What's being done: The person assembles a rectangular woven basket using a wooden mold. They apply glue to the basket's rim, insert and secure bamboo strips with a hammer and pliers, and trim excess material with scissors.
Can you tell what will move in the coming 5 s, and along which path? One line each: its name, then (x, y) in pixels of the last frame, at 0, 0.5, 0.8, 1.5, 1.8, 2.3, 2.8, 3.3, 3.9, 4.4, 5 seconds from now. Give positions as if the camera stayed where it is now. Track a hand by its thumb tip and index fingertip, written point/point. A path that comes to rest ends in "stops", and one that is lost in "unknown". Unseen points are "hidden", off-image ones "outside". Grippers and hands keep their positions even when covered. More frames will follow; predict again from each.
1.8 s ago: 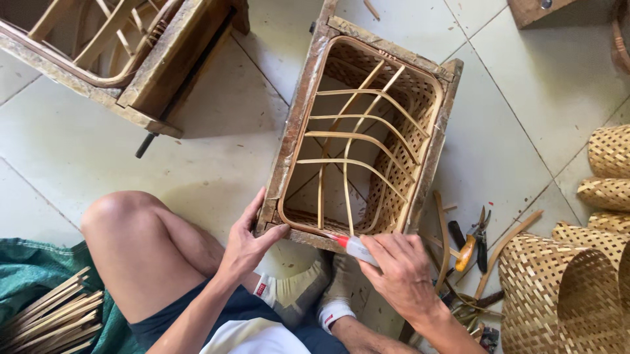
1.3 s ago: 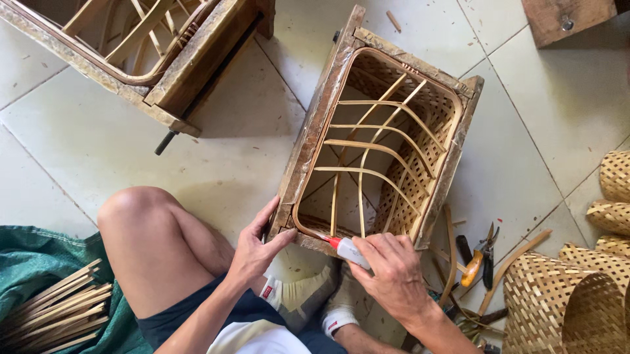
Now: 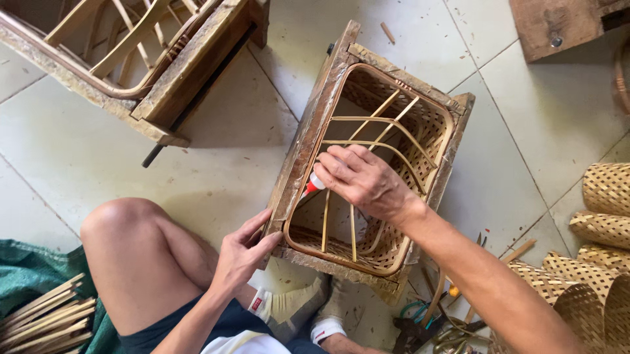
wooden mold with woven basket: (367, 169) (366, 171) (367, 169) (365, 170) (365, 171) (362, 171) (358, 172) (359, 171) (359, 173) stops
white glue bottle with red cap: (318, 181) (337, 145) (333, 139) (338, 111) (344, 100) (357, 76) (365, 57) (368, 51) (394, 30) (424, 90) (445, 95)
left hand: (276, 236)/(271, 212) (272, 242)/(268, 217) (272, 242)/(268, 216) (268, 241)/(266, 215) (267, 240)/(265, 214) (266, 240)/(265, 214) stops
right hand: (331, 177)/(318, 163) (346, 144)/(337, 127) (343, 137)/(333, 120) (347, 101)/(336, 91) (351, 94)/(342, 83) (366, 67)/(359, 58) (376, 47)/(370, 40) (377, 39)/(375, 33) (402, 19)/(403, 13) (422, 103)/(433, 81) (444, 108)/(454, 91)

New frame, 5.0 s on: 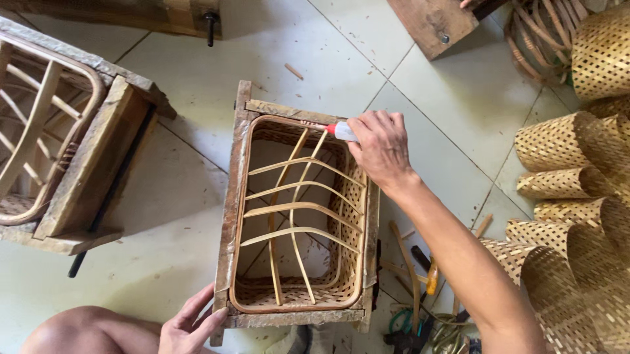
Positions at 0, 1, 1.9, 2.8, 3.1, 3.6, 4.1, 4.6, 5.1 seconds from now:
white glue bottle with red cap: (345, 131) (392, 216) (376, 310) (363, 334) (364, 334) (378, 337) (330, 329) (316, 314) (258, 261)
left hand: (221, 314)/(215, 286) (229, 322)/(213, 294) (234, 324)/(219, 296) (248, 333)/(220, 294) (248, 334)/(223, 294) (247, 333)/(222, 293) (242, 326)/(223, 290) (238, 314)/(226, 287) (237, 300)/(229, 278)
right hand: (349, 141)/(350, 126) (390, 224)/(385, 219) (379, 309)/(372, 310) (363, 345)/(367, 319) (371, 346)/(371, 321) (382, 348)/(383, 324) (336, 339)/(333, 317) (323, 323)/(318, 298) (271, 254)/(252, 247)

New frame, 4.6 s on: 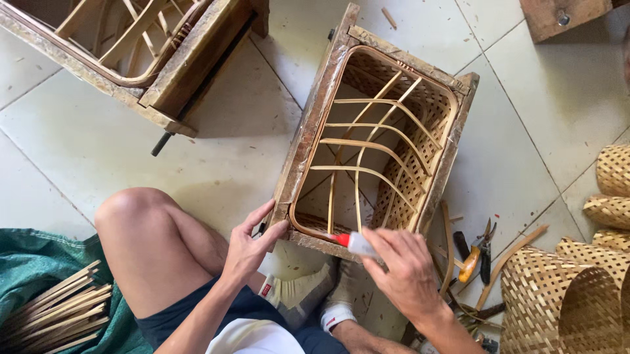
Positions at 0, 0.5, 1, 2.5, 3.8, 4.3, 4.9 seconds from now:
wooden mold with woven basket: (374, 148) (376, 150) (374, 149) (373, 148) (365, 160) (365, 160) (355, 164)
white glue bottle with red cap: (361, 245) (325, 177) (330, 153) (338, 101) (423, 89) (420, 81) (471, 133)
left hand: (283, 227)/(275, 202) (286, 214)/(280, 196) (285, 213)/(278, 195) (281, 212)/(277, 194) (274, 163)/(277, 153) (277, 164)/(280, 155) (270, 157)/(276, 154)
right hand: (365, 256)/(368, 230) (338, 172)/(324, 158) (333, 141)/(327, 131) (351, 82)/(338, 68) (426, 97)/(441, 72) (430, 86)/(443, 65) (481, 140)/(498, 133)

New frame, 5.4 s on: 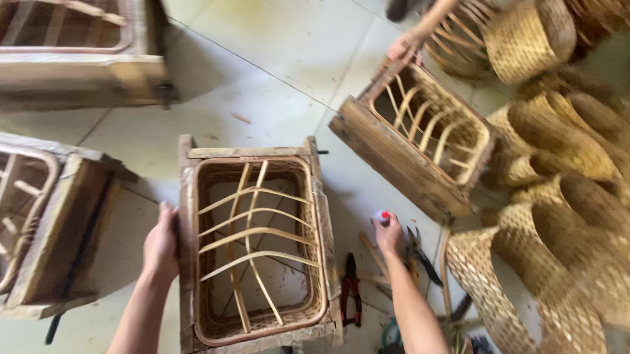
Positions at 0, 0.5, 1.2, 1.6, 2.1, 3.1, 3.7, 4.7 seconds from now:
wooden mold with woven basket: (258, 251) (259, 244) (254, 210) (239, 203) (247, 233) (238, 234) (245, 241) (244, 238)
left hand: (163, 202)/(186, 206) (175, 141)/(203, 153) (69, 108)/(158, 110) (90, 322)/(124, 254) (214, 342)/(205, 327) (279, 334)/(268, 311) (278, 347)/(271, 314) (295, 344)/(294, 310)
right hand: (369, 210)/(382, 202) (336, 185)/(338, 184) (372, 134)/(344, 135) (338, 268)/(343, 243) (305, 330)/(313, 315) outside (368, 319)/(368, 308) outside

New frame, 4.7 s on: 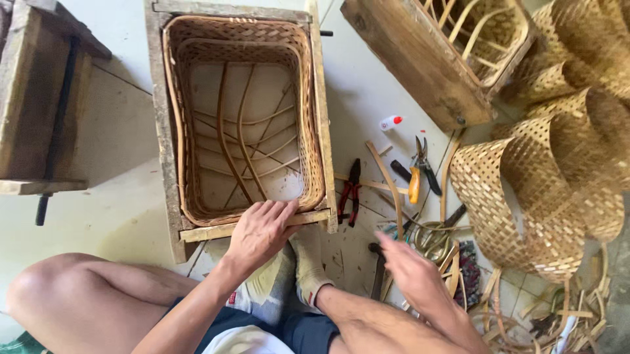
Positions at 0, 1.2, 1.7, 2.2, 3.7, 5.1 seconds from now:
wooden mold with woven basket: (241, 123) (227, 117) (235, 111) (232, 116) (232, 104) (225, 93)
knife with long wooden handle: hidden (341, 236) (261, 252) (246, 259) outside outside
left hand: (297, 230)/(296, 199) (221, 227)/(223, 202) (181, 211)/(164, 183) (174, 210)/(162, 181) (197, 93)/(126, 60) (189, 89)/(133, 57)
right hand: (387, 261)/(385, 238) (339, 255)/(319, 222) (226, 256)/(224, 231) (200, 254)/(204, 229) outside outside

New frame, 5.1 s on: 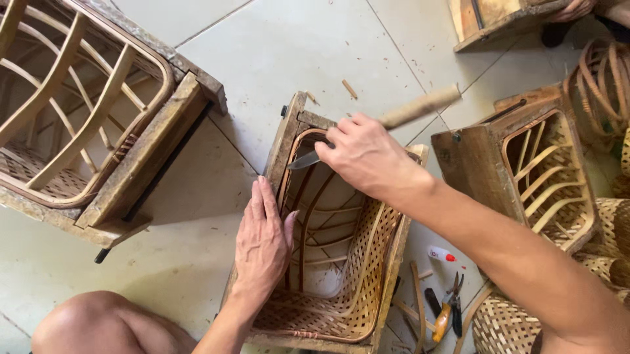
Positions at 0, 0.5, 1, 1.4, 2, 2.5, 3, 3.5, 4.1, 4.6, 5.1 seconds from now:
wooden mold with woven basket: (325, 234) (320, 242) (317, 239) (321, 244) (330, 248) (318, 239) (327, 245) (325, 250) (326, 256) (330, 251) (339, 265)
knife with long wooden handle: (376, 126) (285, 105) (328, 125) (312, 70) (479, 210) (488, 166) (451, 311) (433, 295) outside (439, 276) (434, 353)
left hand: (292, 216)/(260, 180) (290, 217)/(261, 181) (276, 229)/(273, 185) (283, 220)/(251, 187) (337, 195)/(314, 142) (383, 176)/(358, 143) (387, 201)/(392, 167) (408, 288)/(370, 240) (405, 293)/(381, 244) outside/(314, 328) outside/(311, 343)
right hand: (335, 154)/(333, 150) (284, 151)/(299, 152) (302, 167)/(314, 162) (302, 116)/(315, 122) (444, 190)/(445, 190) (442, 173)/(440, 173) (439, 258)/(436, 264) (416, 256)/(419, 271) (456, 336)/(460, 309) (421, 251)/(432, 232) (420, 321)/(439, 303)

